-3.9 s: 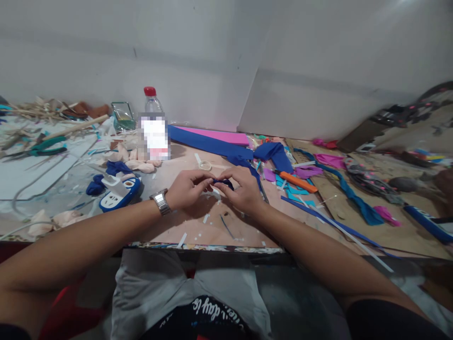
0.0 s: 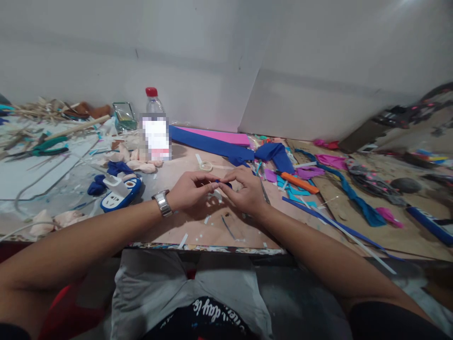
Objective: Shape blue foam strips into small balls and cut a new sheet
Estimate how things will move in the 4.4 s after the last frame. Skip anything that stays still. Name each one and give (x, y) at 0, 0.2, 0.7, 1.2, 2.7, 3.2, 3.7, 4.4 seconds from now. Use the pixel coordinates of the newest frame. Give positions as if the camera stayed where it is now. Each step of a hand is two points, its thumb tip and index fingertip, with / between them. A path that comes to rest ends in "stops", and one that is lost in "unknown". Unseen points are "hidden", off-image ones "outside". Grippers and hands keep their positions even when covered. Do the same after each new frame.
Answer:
blue foam strip: (223, 183) (223, 183) (222, 182) (220, 182) (221, 182) (226, 197) (219, 183) (215, 184)
right hand: (218, 183)/(223, 184) (218, 184)/(222, 185) (219, 184)/(223, 184) (219, 183)/(223, 184) (219, 182)/(216, 179) (217, 185)/(213, 183) (217, 185)/(217, 184) (218, 185)/(218, 183)

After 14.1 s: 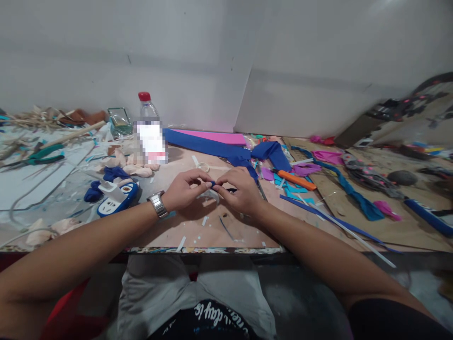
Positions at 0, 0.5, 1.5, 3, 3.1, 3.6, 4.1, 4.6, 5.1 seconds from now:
left hand: (213, 184)/(213, 183) (214, 186)/(213, 183) (213, 187)/(218, 187) (211, 175)/(213, 186) (209, 172)/(209, 183) (216, 184)/(212, 186) (215, 183)/(211, 186) (218, 186)/(211, 186) (217, 186)/(210, 186)

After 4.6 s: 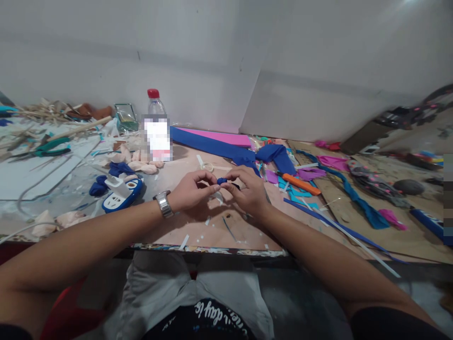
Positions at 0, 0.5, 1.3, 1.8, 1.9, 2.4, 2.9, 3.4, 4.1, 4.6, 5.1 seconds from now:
left hand: (223, 187)/(216, 187) (222, 187)/(215, 186) (217, 186)/(215, 186) (215, 185)/(213, 186) (214, 184)/(213, 185) (214, 187)/(215, 186) stops

